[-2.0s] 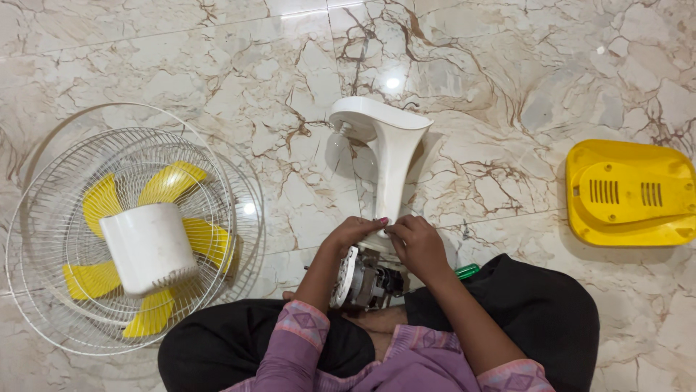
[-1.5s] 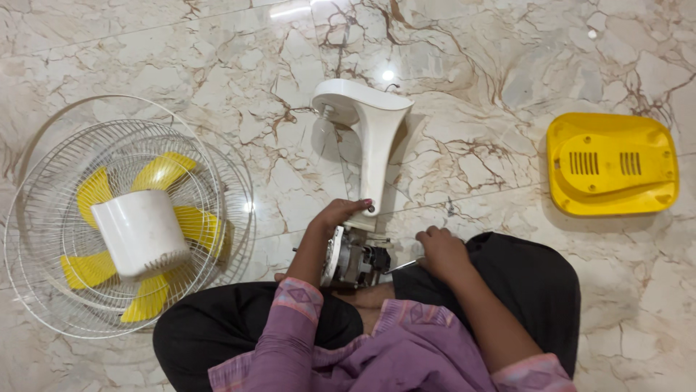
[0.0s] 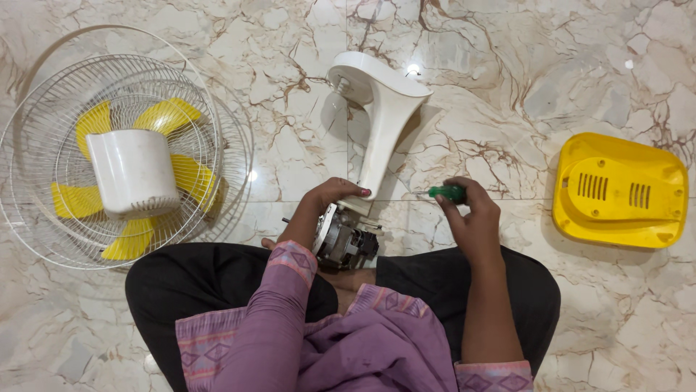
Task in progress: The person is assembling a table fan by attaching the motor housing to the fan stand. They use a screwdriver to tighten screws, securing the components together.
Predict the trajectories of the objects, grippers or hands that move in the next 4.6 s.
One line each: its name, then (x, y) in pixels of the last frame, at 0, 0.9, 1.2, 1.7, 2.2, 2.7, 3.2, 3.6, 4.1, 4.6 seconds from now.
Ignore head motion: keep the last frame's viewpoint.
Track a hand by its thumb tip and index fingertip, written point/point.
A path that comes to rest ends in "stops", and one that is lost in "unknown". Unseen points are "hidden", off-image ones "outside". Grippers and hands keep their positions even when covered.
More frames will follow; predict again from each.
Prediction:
green-handled screwdriver: (442, 193) (404, 187) (404, 189) (399, 191) (393, 190) (394, 200) (380, 198) (393, 206) (384, 197) (384, 189)
right hand: (440, 196)/(451, 183) (417, 192)/(428, 178) (418, 195)/(428, 180) (398, 197)/(421, 180) (411, 200)/(408, 167) (392, 206)/(404, 188) (396, 205)/(391, 182) (380, 199)/(405, 206) (389, 198)/(395, 184) (375, 190)/(398, 189)

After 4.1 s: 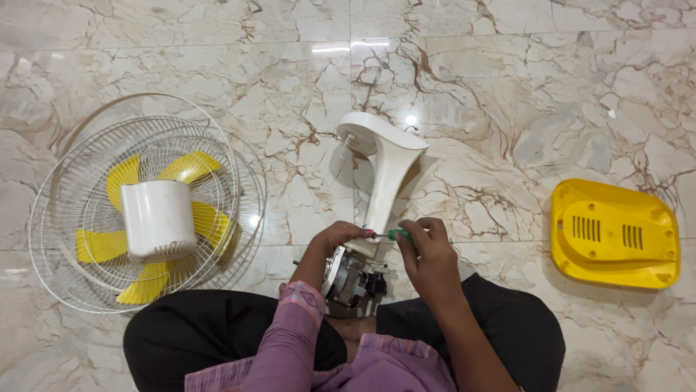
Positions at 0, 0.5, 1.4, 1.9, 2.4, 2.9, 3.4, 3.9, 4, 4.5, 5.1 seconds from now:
green-handled screwdriver: (396, 234) (394, 228) (366, 323) (360, 307) (357, 309) (356, 307) (398, 234) (402, 226) (401, 227) (401, 224) (391, 231)
right hand: (398, 237)/(402, 225) (384, 231)/(405, 230) (348, 313)/(350, 266) (374, 301)/(368, 287) (369, 296)/(363, 286) (368, 304)/(360, 282) (389, 245)/(410, 219) (399, 230)/(418, 211) (397, 231)/(415, 212) (390, 224)/(414, 211) (395, 238)/(400, 224)

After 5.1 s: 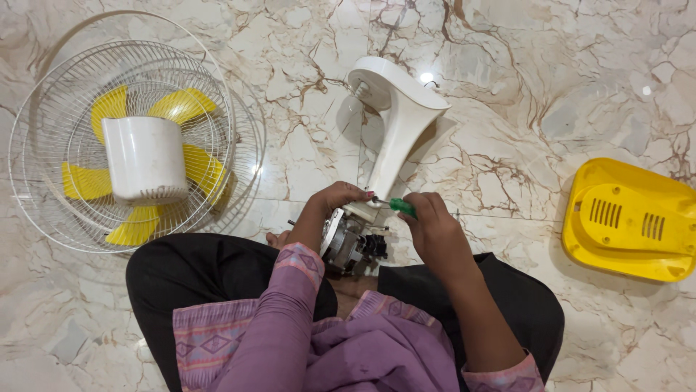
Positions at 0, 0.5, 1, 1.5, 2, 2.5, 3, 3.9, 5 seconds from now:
left hand: (371, 196)/(367, 203) (377, 196)/(360, 197) (374, 176)/(361, 192) (374, 175)/(360, 193) (376, 176)/(357, 193) (377, 177)/(358, 192) (377, 175)/(364, 192) stops
right hand: (402, 213)/(409, 198) (396, 186)/(422, 194) (404, 202)/(414, 185) (409, 205)/(416, 184) (394, 193)/(416, 208) (408, 206)/(415, 191) (402, 184)/(419, 190) (405, 197)/(421, 177) (400, 192)/(416, 196)

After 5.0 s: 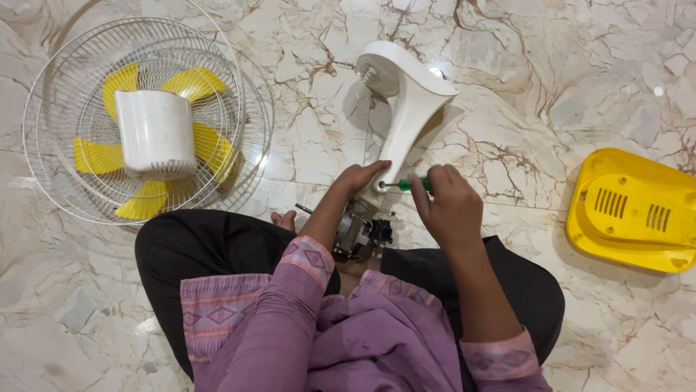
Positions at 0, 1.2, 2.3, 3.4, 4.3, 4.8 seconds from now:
green-handled screwdriver: (408, 184) (408, 187) (411, 185) (414, 182) (414, 171) (408, 174)
white plastic fan stand: (412, 107) (415, 111) (420, 110) (479, 156) stops
metal fan motor: (359, 231) (367, 239) (341, 225) (338, 174) stops
left hand: (387, 163)/(373, 183) (403, 193)/(411, 173) (386, 200)/(380, 171) (407, 199)/(409, 169) (408, 180)/(412, 161) (402, 183)/(412, 167)
right hand: (413, 177)/(429, 181) (406, 193)/(412, 176) (412, 195)/(415, 172) (409, 186)/(425, 171) (404, 175)/(417, 157) (407, 180)/(413, 162)

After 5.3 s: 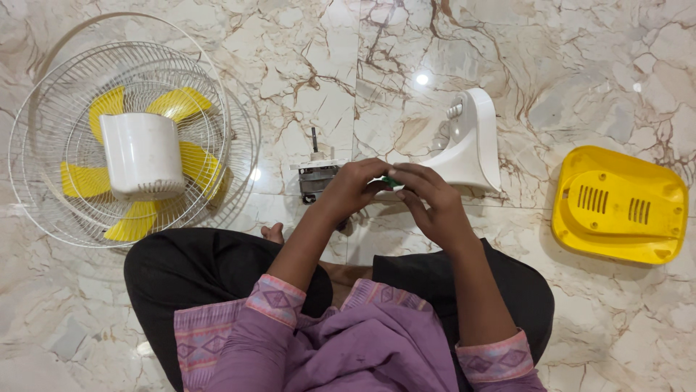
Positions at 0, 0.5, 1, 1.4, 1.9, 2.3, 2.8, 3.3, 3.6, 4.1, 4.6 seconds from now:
green-handled screwdriver: (388, 181) (399, 187) (394, 194) (397, 191) (398, 197) (400, 193) stops
left hand: (388, 188)/(393, 172) (397, 190)/(395, 175) (393, 199)/(397, 180) (389, 195)/(389, 180) (393, 198)/(395, 181) (394, 198)/(394, 181) (394, 196)/(392, 174) (388, 195)/(392, 178) (392, 195)/(395, 173) (385, 193)/(387, 176) (395, 202)/(393, 179)
right hand: (399, 194)/(398, 171) (392, 193)/(405, 177) (401, 207)/(397, 188) (394, 198)/(403, 180) (401, 204)/(400, 184) (393, 203)/(401, 181) (395, 193)/(401, 176) (392, 203)/(392, 182) (398, 196)/(398, 177) (401, 202)/(400, 180) (393, 200)/(405, 183)

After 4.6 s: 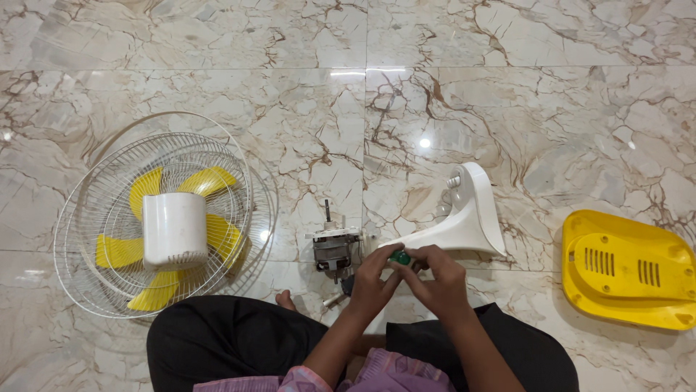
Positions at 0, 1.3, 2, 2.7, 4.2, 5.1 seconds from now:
green-handled screwdriver: (400, 258) (398, 270) (403, 271) (410, 275) (401, 256) (402, 248)
left hand: (401, 269)/(398, 247) (391, 269)/(397, 247) (392, 269)/(400, 254) (397, 270)/(401, 255) (400, 259)/(401, 244) (396, 254)/(396, 240)
right hand: (399, 267)/(409, 251) (398, 280)/(388, 259) (401, 285)/(392, 262) (409, 286)/(400, 266) (414, 275)/(406, 254) (411, 259)/(411, 240)

